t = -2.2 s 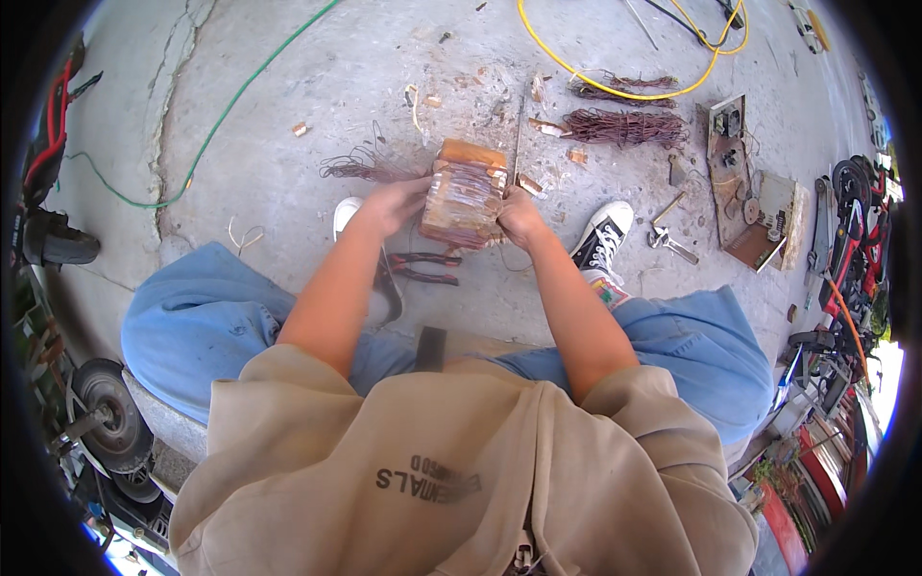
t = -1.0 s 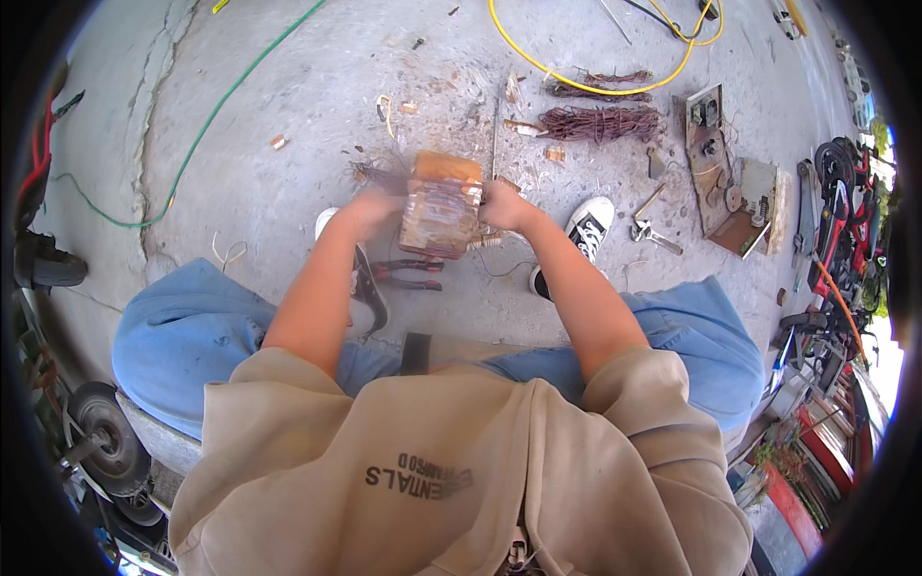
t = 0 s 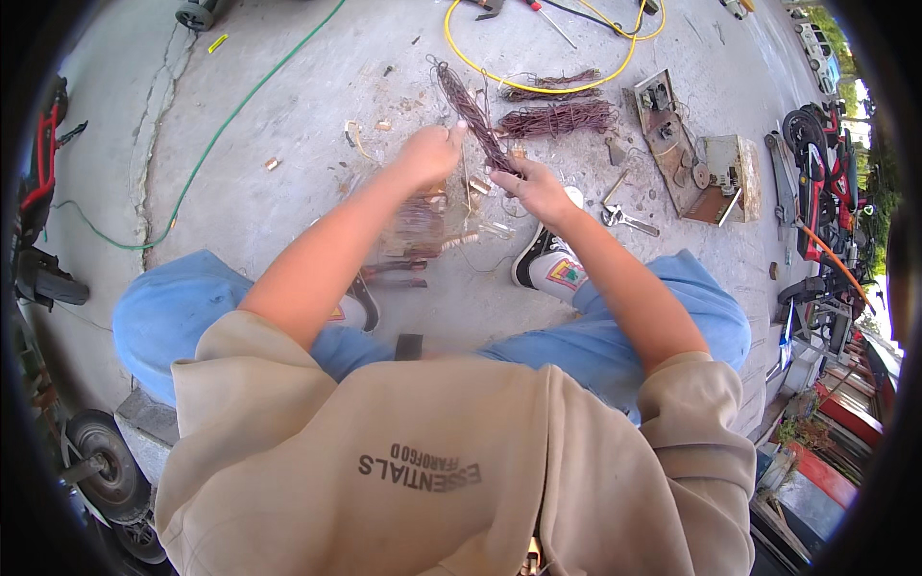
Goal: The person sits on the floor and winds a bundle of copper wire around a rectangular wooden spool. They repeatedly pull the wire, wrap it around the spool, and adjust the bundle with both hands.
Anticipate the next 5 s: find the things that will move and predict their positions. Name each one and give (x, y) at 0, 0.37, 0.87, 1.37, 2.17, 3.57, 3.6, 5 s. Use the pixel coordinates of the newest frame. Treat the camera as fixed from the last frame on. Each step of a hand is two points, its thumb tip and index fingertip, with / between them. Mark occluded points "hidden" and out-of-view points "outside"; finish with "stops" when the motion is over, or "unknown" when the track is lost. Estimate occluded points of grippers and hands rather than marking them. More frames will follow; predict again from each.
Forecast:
rectangular spool wound with copper wire: (416, 219) (416, 219) (416, 219) (416, 219) (416, 219) (416, 208) (417, 207) (418, 194)
bundle of copper wire: (473, 118) (476, 116) (688, 73) (560, 66) (302, 133) (337, 229) (339, 228) (365, 192)
left hand: (462, 128)/(447, 161) (428, 148)/(415, 147) (446, 229)/(431, 225) (399, 104)/(383, 139) (264, 108)/(262, 101) (383, 217)/(382, 211) (384, 214)/(383, 208) (368, 187)/(365, 188)
right hand: (494, 173)/(497, 173) (467, 149)/(464, 164) (670, 85)/(672, 96) unknown

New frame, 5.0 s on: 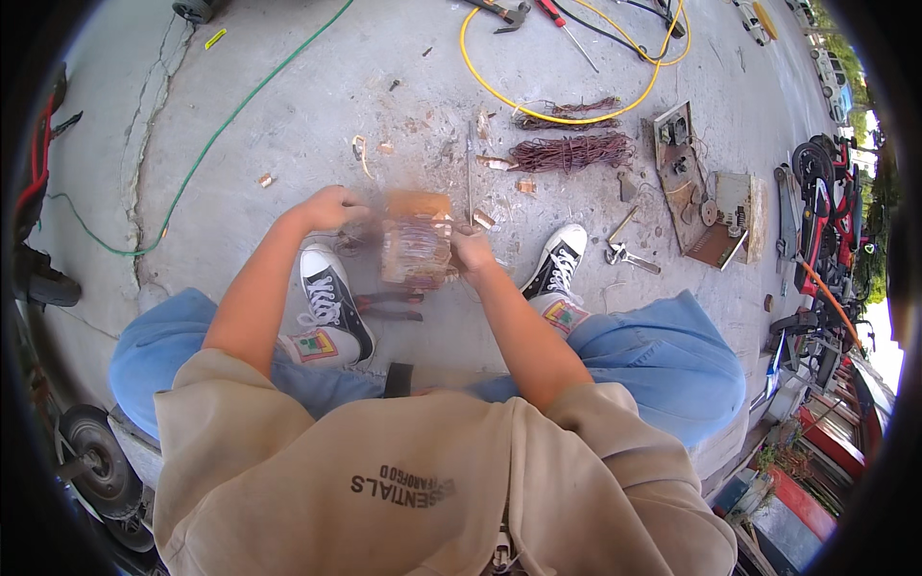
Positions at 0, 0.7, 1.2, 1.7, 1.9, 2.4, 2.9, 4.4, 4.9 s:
rectangular spool wound with copper wire: (418, 238) (411, 259) (411, 259) (411, 259) (411, 259) (411, 259) (411, 259) (416, 224) (414, 223)
bundle of copper wire: (363, 217) (824, 108) (387, 150) (366, 59) (385, 95) (403, 155) (327, 179) (368, 224) (369, 222)
left hand: (365, 213)/(362, 212) (506, 228)/(494, 212) unknown
right hand: (439, 230)/(439, 228) (864, 185)/(854, 183) (465, 204)/(466, 160) (362, 122)/(387, 128) (433, 145)/(454, 137) (453, 176)/(450, 165) (447, 213)/(469, 215) (439, 221)/(434, 216) (449, 213)/(450, 213)

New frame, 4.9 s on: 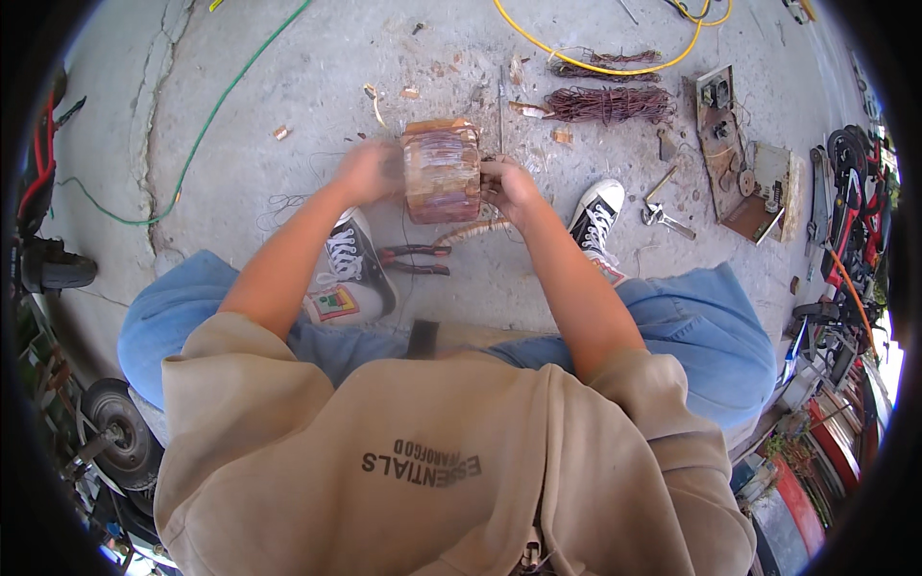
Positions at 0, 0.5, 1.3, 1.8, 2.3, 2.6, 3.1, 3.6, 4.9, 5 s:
rectangular spool wound with copper wire: (441, 171) (445, 167) (445, 167) (445, 167) (442, 190) (441, 202) stops
bundle of copper wire: (392, 170) (678, 92) outside (295, 166) (397, 172) (500, 177) (740, 99) hidden outside outside
left hand: (399, 173)/(398, 158) (423, 97)/(420, 75) (384, 94)/outside (302, 173)/(288, 163) (412, 181)/(407, 182) (400, 160)/(395, 153) (544, 135)/(505, 156) unknown
right hand: (478, 161)/(480, 161) (740, 105)/(742, 111) unknown

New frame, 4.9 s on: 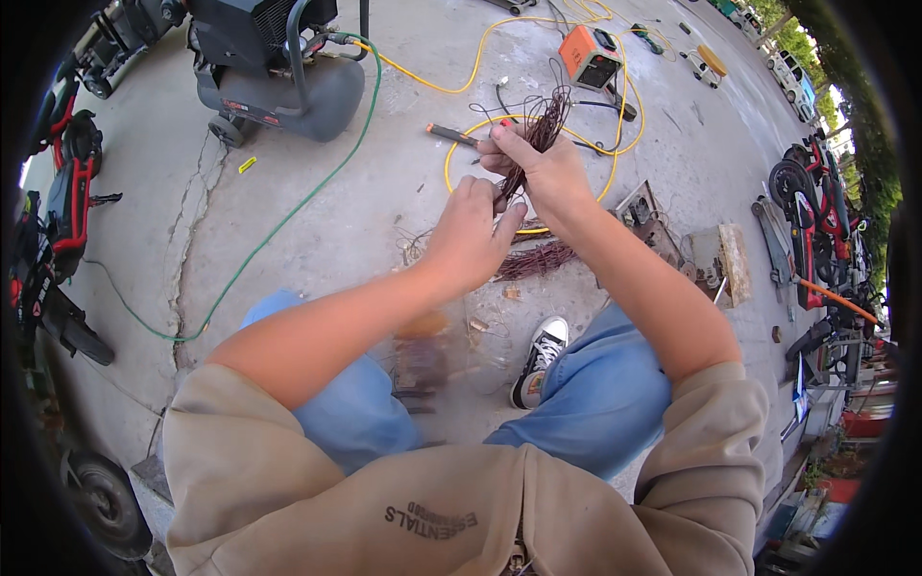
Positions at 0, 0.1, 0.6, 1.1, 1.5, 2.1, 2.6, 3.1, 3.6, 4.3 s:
bundle of copper wire: (532, 147) (529, 158) (514, 181) (472, 232) (485, 136) (458, 175) (609, 100) (591, 182) (525, 243) (457, 258)
left hand: (518, 213)/(495, 198) (511, 223)/(479, 193) (495, 234)/(460, 248) (456, 236)/(436, 217) (406, 114)/(427, 136) (506, 101)/(484, 113) (482, 171)/(458, 150) (513, 216)/(503, 245) (514, 246)/(472, 241) (509, 213)/(488, 218)
right hand: (496, 129)/(493, 142) (500, 130)/(494, 147) (541, 152)/(548, 114) (498, 236)/(510, 218) (457, 200)/(495, 196) (410, 211)/(403, 186) (578, 102)/(591, 110) (592, 214)/(618, 195) (560, 252)/(568, 241) (412, 289)/(419, 278)

